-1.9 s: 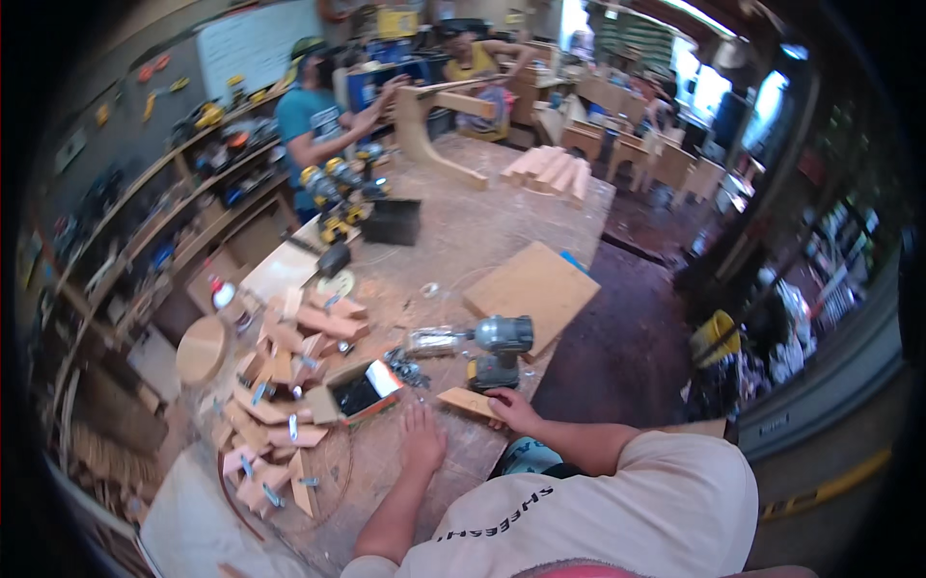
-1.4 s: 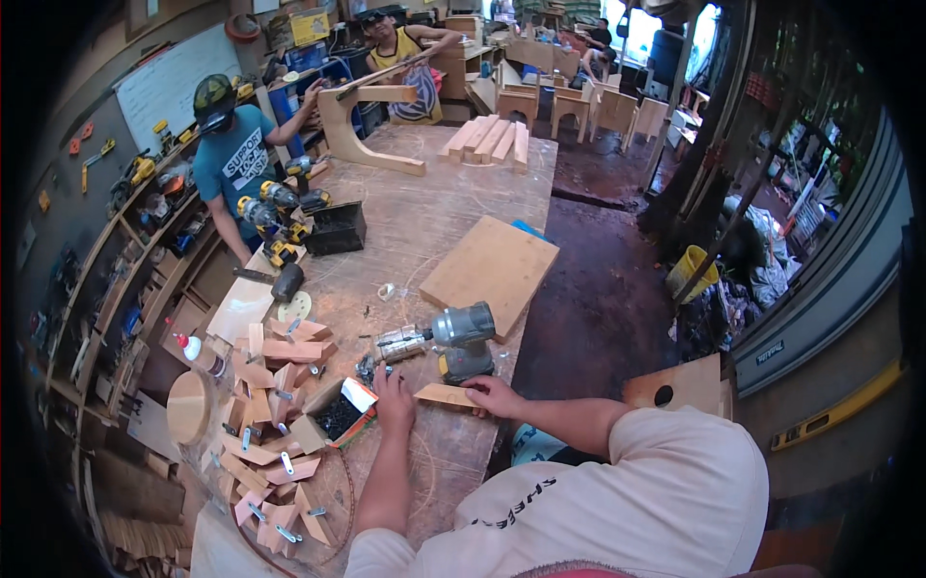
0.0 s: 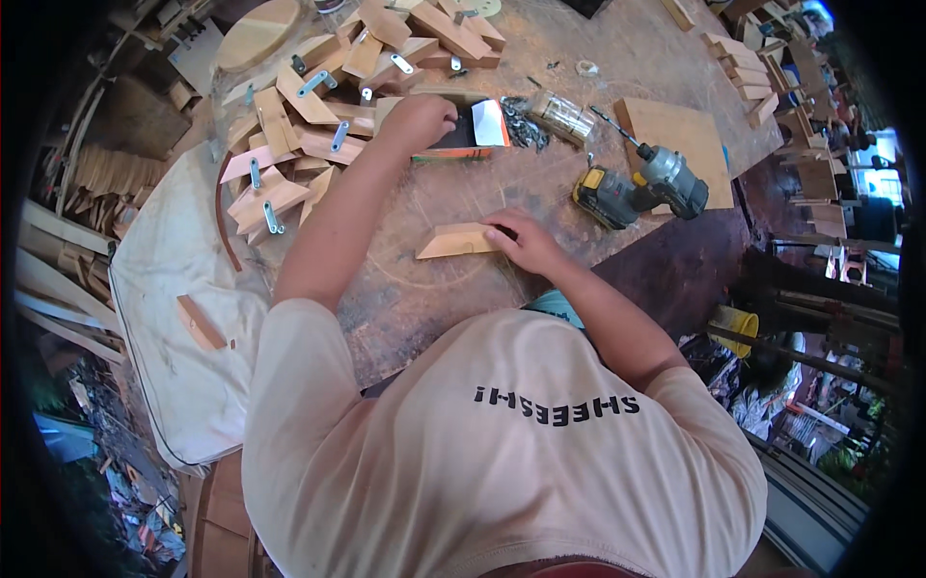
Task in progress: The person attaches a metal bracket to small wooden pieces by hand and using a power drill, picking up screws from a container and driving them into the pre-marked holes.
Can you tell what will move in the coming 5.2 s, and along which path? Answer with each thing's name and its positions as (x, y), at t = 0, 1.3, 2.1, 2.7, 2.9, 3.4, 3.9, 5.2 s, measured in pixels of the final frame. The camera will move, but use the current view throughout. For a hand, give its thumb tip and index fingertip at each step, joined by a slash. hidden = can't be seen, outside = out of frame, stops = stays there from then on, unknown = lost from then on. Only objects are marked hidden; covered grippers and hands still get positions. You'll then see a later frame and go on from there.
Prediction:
small trapezoid wooden block: (457, 240) (514, 248) stops
left hand: (449, 123)/(449, 112) (470, 216)/(466, 219) (507, 207)/(509, 200) (506, 210)/(508, 205) (507, 209)/(510, 204) (504, 207)/(507, 201) (499, 204)/(504, 198) (578, 249)/(577, 253)
right hand: (490, 233)/(487, 220) (532, 228)/(537, 216) (558, 123)/(556, 120) (545, 126)/(551, 125) (542, 129)/(548, 132) (538, 129)/(545, 134) (550, 140)/(550, 144) (598, 248)/(603, 234)

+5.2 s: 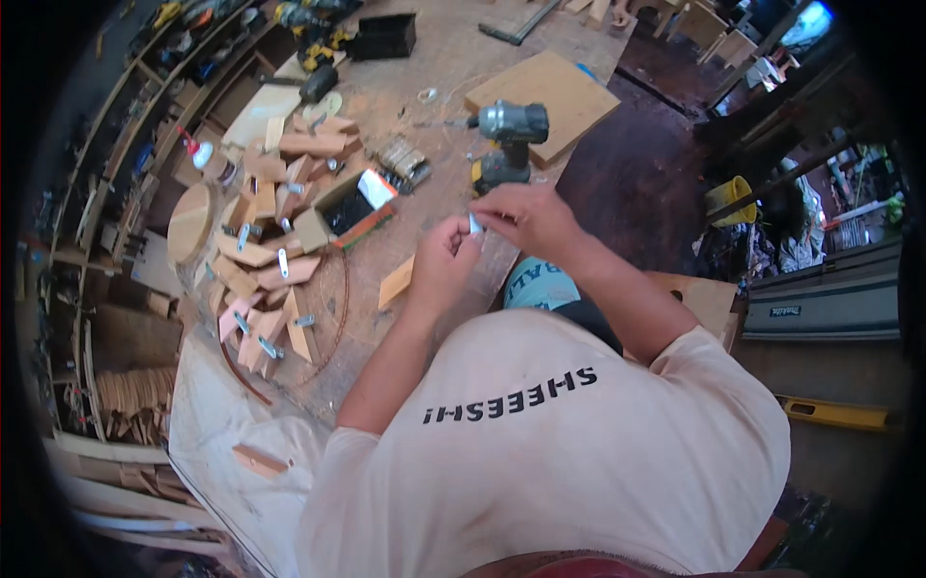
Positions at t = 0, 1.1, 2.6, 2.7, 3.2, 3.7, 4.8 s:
small trapezoid wooden block: (396, 282) (396, 282) (396, 282) (396, 282) (413, 272) (417, 270) (411, 276)
flat metal bracket: (475, 224) (446, 219) (440, 273) (442, 274) (428, 286) (417, 295) (421, 286)
small clear plastic wrapper: (475, 224) (448, 218) (464, 287) (465, 289) (436, 224) hidden (421, 222)
left hand: (476, 233)/(479, 236) (454, 232)/(456, 230) (440, 280)/(440, 256) (442, 282)/(441, 262) (407, 278)/(405, 268) (415, 296)/(383, 275) (419, 290)/(384, 270)
right hand: (484, 220)/(478, 207) (452, 214)/(450, 198) (452, 276)/(455, 275) (452, 276)/(455, 276) (441, 212)/(444, 216) (444, 210)/(446, 205) (426, 266)/(417, 253)

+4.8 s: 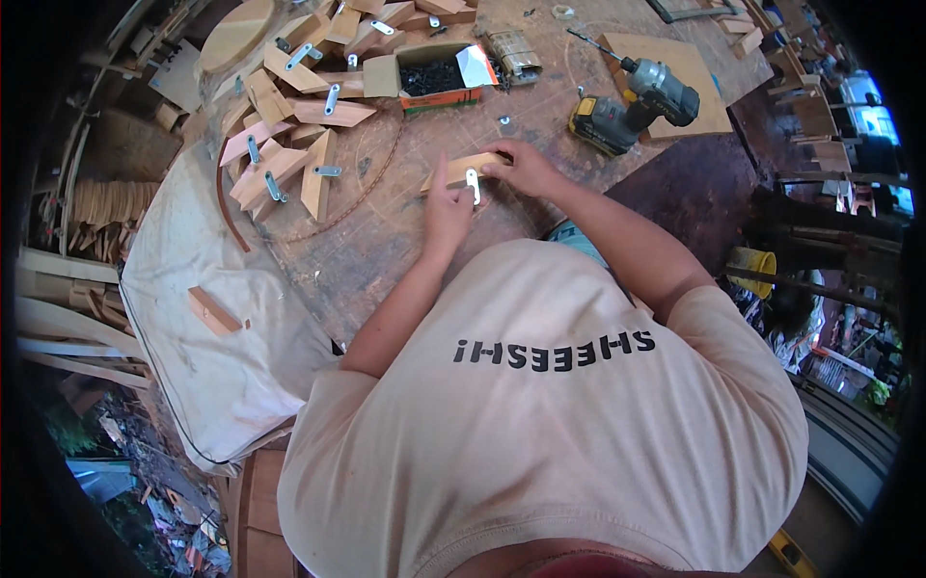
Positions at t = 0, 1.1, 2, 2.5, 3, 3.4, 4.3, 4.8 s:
small trapezoid wooden block: (466, 171) (458, 166) (464, 171) (464, 171) (462, 172) (462, 175) (457, 176) (424, 144)
flat metal bracket: (473, 186) (463, 183) (459, 184) (459, 184) (461, 183) (464, 184) (457, 196) hidden
left hand: (467, 189)/(438, 152) (461, 176)/(436, 139) (444, 179)/(424, 144) (435, 178)/(417, 159) (460, 182)/(468, 198) (465, 183)/(469, 202) (456, 185)/(458, 191) (419, 179)/(417, 173)
right hand: (484, 168)/(480, 151) (479, 179)/(471, 152) (534, 169)/(537, 158) (528, 176)/(532, 177) (465, 169)/(477, 159) (468, 173)/(481, 165) (460, 178)/(465, 163) (460, 163)/(436, 125)

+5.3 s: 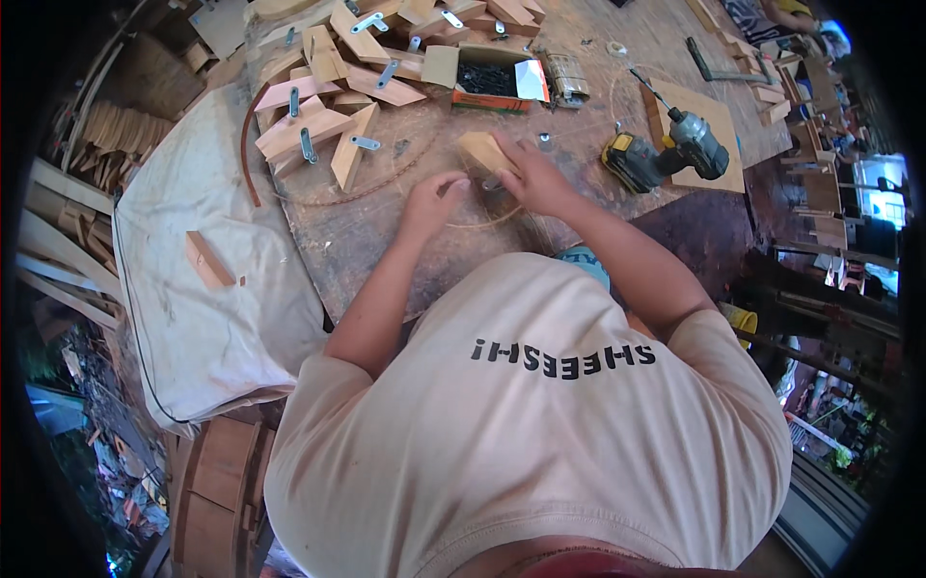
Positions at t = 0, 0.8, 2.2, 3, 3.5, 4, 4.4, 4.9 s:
small trapezoid wooden block: (488, 155) (495, 189) stops
left hand: (463, 178)/(463, 173) (486, 194)/(490, 203) (491, 190)/(493, 199) (483, 196)/(485, 207) (491, 187)/(485, 206) (489, 177)/(481, 194) (489, 179)/(482, 209) (487, 177)/(483, 203)
right hand: (503, 173)/(497, 132) (506, 191)/(491, 159) (498, 182)/(494, 170) (488, 194)/(486, 183) (489, 190)/(490, 182) (521, 168)/(518, 177) (557, 170)/(552, 178) (557, 170)/(552, 174)

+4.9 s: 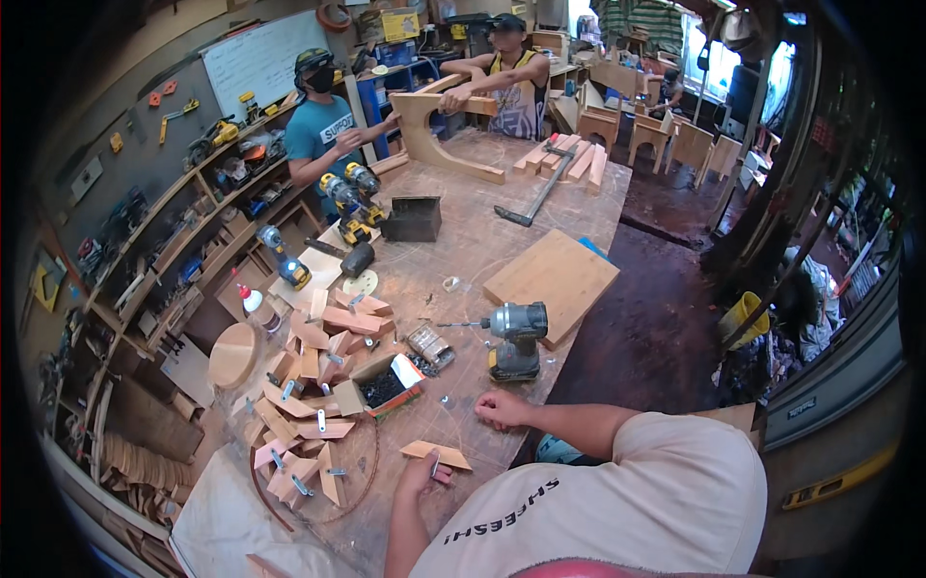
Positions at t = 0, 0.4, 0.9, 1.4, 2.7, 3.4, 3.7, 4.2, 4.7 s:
small trapezoid wooden block: (435, 454) (435, 454) (435, 454) (435, 454) (435, 454) (453, 456) stops
gray cordless drill with yellow-black battery: (517, 335) (517, 335) (501, 343) (481, 409) (469, 403) (445, 425) (437, 429) stops
black screw: hidden hidden hidden (420, 377) (411, 393) (442, 442) stops
left hand: (434, 447)/(447, 464) (427, 443)/(438, 458) (401, 441)/(411, 436) (411, 378)/(399, 352) (402, 399)/(403, 386) (433, 451)/(436, 428) stops
right hand: (476, 406)/(478, 411) (531, 378)/(535, 379) (498, 351)/(494, 333) (493, 411)/(480, 389) (489, 408)/(474, 396) (478, 423)/(462, 405) (473, 427)/(464, 408) stops

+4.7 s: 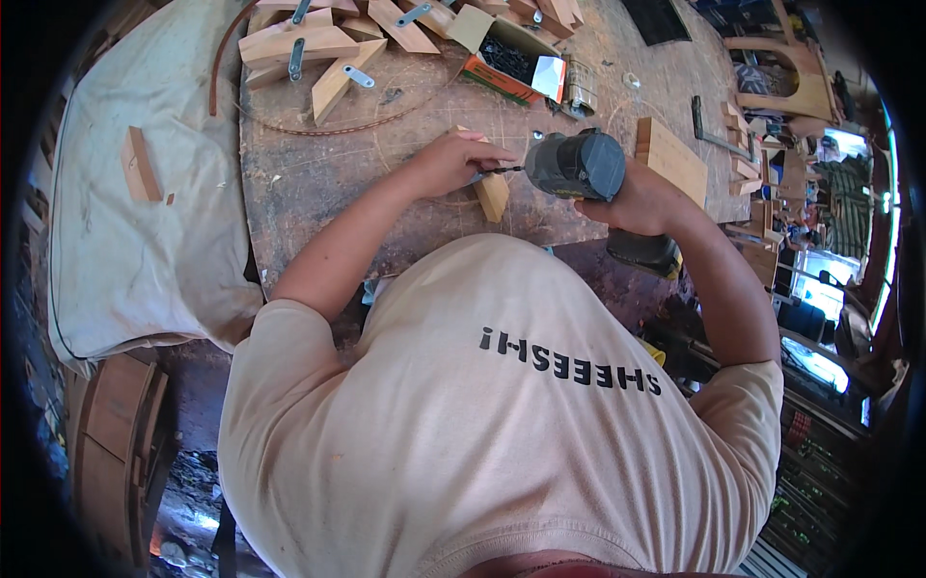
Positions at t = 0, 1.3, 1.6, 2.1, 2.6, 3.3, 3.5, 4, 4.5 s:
small trapezoid wooden block: (491, 192) (482, 174) stops
gray cordless drill with yellow-black battery: (584, 176) (602, 233) (524, 176) stops
left hand: (474, 162)/(516, 154) (618, 222)/(625, 191) (607, 211)/(622, 179) (607, 204)/(603, 183) (602, 208)/(608, 179) (593, 192)/(589, 173) (589, 197)/(593, 171) (589, 198)/(588, 179) (588, 193)/(586, 174)
right hand: (582, 201)/(578, 175) (592, 251)/(576, 217) (588, 247)/(574, 218) (592, 248)/(582, 223) (587, 259)/(583, 232) (581, 244)/(577, 224) (577, 243)/(570, 220) (580, 251)/(577, 229) (577, 248)/(579, 233)

